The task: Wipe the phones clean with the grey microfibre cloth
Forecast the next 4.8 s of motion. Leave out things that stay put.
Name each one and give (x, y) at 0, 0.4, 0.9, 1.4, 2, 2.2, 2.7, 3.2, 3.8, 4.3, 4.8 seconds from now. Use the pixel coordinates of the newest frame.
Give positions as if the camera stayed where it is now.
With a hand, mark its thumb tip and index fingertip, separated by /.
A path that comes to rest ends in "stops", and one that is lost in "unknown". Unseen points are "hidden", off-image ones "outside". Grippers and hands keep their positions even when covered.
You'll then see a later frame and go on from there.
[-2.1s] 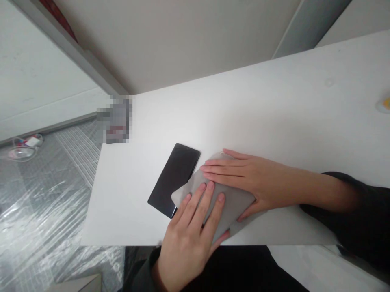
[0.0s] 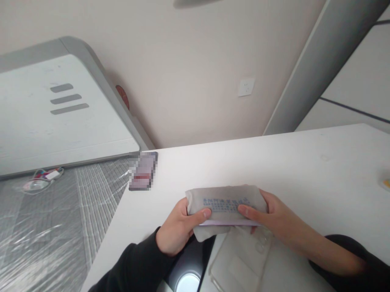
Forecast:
grey microfibre cloth: (224, 206) (225, 209) (226, 208) (225, 203) (227, 204) (226, 204) (227, 205) (230, 208) (235, 221) (237, 236) (227, 233)
left hand: (217, 211)/(220, 199) (214, 203)/(221, 198) (208, 198)/(220, 202) (214, 209)/(216, 197) (217, 209)/(221, 209) (219, 210)/(219, 208) (217, 211)/(221, 206) (219, 214)/(222, 205) (224, 220)/(223, 214) (218, 212)/(218, 214) (216, 207)/(213, 193)
right hand: (233, 204)/(229, 200) (238, 196)/(232, 204) (239, 194)/(238, 203) (239, 202)/(236, 198) (244, 193)/(231, 184) (243, 193)/(234, 199) (248, 187)/(241, 203) (254, 182)/(240, 179) (247, 211)/(252, 220) (242, 232)/(224, 231) (231, 237)/(215, 228)

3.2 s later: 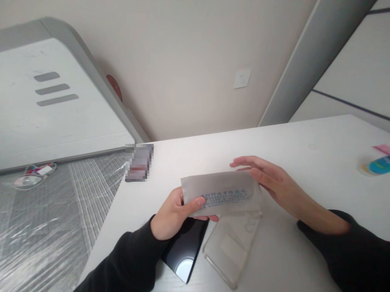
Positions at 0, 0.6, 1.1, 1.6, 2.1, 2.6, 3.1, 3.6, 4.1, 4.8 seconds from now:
grey microfibre cloth: (222, 193) (226, 204) (227, 216) (218, 215) (215, 212) (211, 207) (212, 210) (214, 211) (226, 228) (238, 204)
pink smartphone: hidden hidden hidden hidden hidden hidden hidden (228, 246) (226, 222) (220, 214)
left hand: (210, 197)/(215, 191) (215, 203)/(215, 199) (210, 196)/(210, 199) (208, 192)/(207, 181) (206, 193)/(211, 199) (203, 186)/(207, 195) (203, 186)/(206, 195) (207, 196)/(208, 197) (218, 208)/(227, 194) (237, 231)/(237, 229)
right hand: (244, 168)/(232, 167) (237, 194)/(242, 204) (231, 212)/(216, 214) (221, 218)/(208, 213) (222, 217)/(210, 216) (222, 226)/(208, 214) (228, 237)/(206, 208) (228, 218)/(208, 212) (224, 221)/(215, 222) (234, 205)/(227, 195)

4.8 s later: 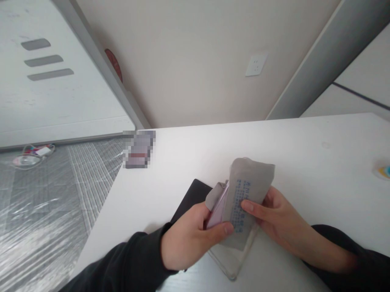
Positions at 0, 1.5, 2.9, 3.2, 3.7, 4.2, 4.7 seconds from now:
grey microfibre cloth: (245, 199) (233, 197) (233, 200) (230, 200) (243, 222) (194, 183) (195, 182)
pink smartphone: (224, 208) (230, 182) hidden hidden hidden (199, 172) (198, 210)
left hand: (243, 226)/(241, 224) (222, 192)/(209, 185) (211, 178)/(215, 184) (193, 175)/(192, 156) (222, 204)/(241, 181) (204, 184)/(214, 169) (204, 174)/(210, 167)
right hand: (241, 199)/(232, 188) (244, 189)/(228, 185) (247, 179)/(243, 191) (251, 175)/(245, 189) (244, 198)/(248, 208) (281, 173)/(264, 197) (264, 177)/(255, 198)

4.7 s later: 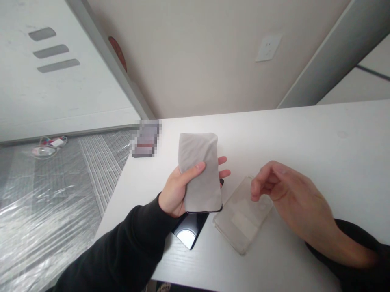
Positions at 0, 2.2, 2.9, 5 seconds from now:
grey microfibre cloth: (200, 169) hidden (186, 162) (337, 286)
pink smartphone: (203, 195) hidden (211, 171) hidden

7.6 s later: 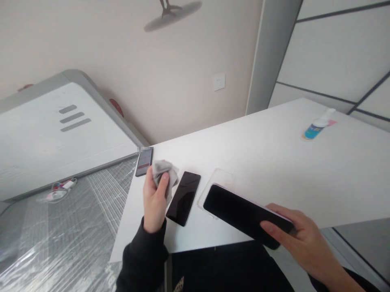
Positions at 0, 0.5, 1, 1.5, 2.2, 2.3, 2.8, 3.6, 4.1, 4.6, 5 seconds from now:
grey microfibre cloth: (165, 174) (202, 162) stops
pink smartphone: (247, 215) (254, 189) (212, 187) (211, 197) (220, 199) (220, 198) (220, 199) (219, 176) (220, 178) (214, 181) (213, 181)
clear phone case: (216, 185) (216, 185) (216, 185) (195, 195) (213, 191) (214, 190) (217, 191) (214, 172) (216, 174) (210, 176) (211, 178)
left hand: (169, 170)/(162, 165) (203, 215)/(205, 202) (207, 233)/(205, 223) (212, 224)/(203, 209) (215, 223)/(208, 204) (214, 223)/(208, 205) (209, 223)/(206, 204) (206, 198)/(207, 187) (205, 198)/(210, 192) (190, 194)/(201, 187) (193, 193)/(201, 185)
right hand: (254, 216)/(259, 230) (262, 175)/(263, 175) (212, 173)/(212, 170) (210, 184)/(205, 180) (215, 172)/(214, 177) (215, 170)/(214, 176) (224, 177)/(227, 183) (221, 157)/(213, 154) (222, 155)/(211, 154) (221, 160)/(212, 166) (219, 160)/(213, 163)

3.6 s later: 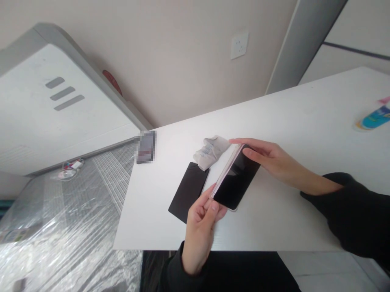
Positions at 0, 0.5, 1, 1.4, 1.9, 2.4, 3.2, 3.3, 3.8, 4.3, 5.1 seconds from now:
grey microfibre cloth: (210, 151) (210, 151) (210, 151) (210, 151) (210, 151) (210, 151) (210, 151) (210, 151) (206, 157) (210, 186) (220, 193)
pink smartphone: (236, 177) (237, 181) (229, 183) (228, 183) (230, 185) (218, 179) (220, 203) (218, 198) (211, 214) stops
clear phone case: (233, 174) (235, 178) (227, 181) (227, 182) (230, 184) (218, 179) (222, 201) (221, 197) (215, 206) hidden hidden
black smartphone: (188, 191) (188, 191) (188, 191) (188, 191) (188, 191) (188, 191) (191, 193) (191, 197) (190, 204) (187, 200) (187, 200)
left hand: (216, 201)/(216, 184) (215, 200)/(220, 190) (196, 193)/(210, 184) (200, 193)/(210, 182) (197, 192)/(207, 186) (192, 189)/(201, 179) (194, 227)/(198, 211) (195, 231)/(199, 214) (202, 236)/(209, 225) (214, 235)/(209, 227) (210, 233)/(207, 227)
right hand: (239, 150)/(227, 145) (242, 148)/(225, 144) (241, 156)/(226, 161) (237, 155)/(227, 157) (239, 156)/(228, 160) (235, 158)/(247, 173) (222, 174)/(219, 170) (222, 170)/(219, 167) (208, 162)/(204, 158) (221, 212)/(204, 200) (242, 244)/(214, 204)

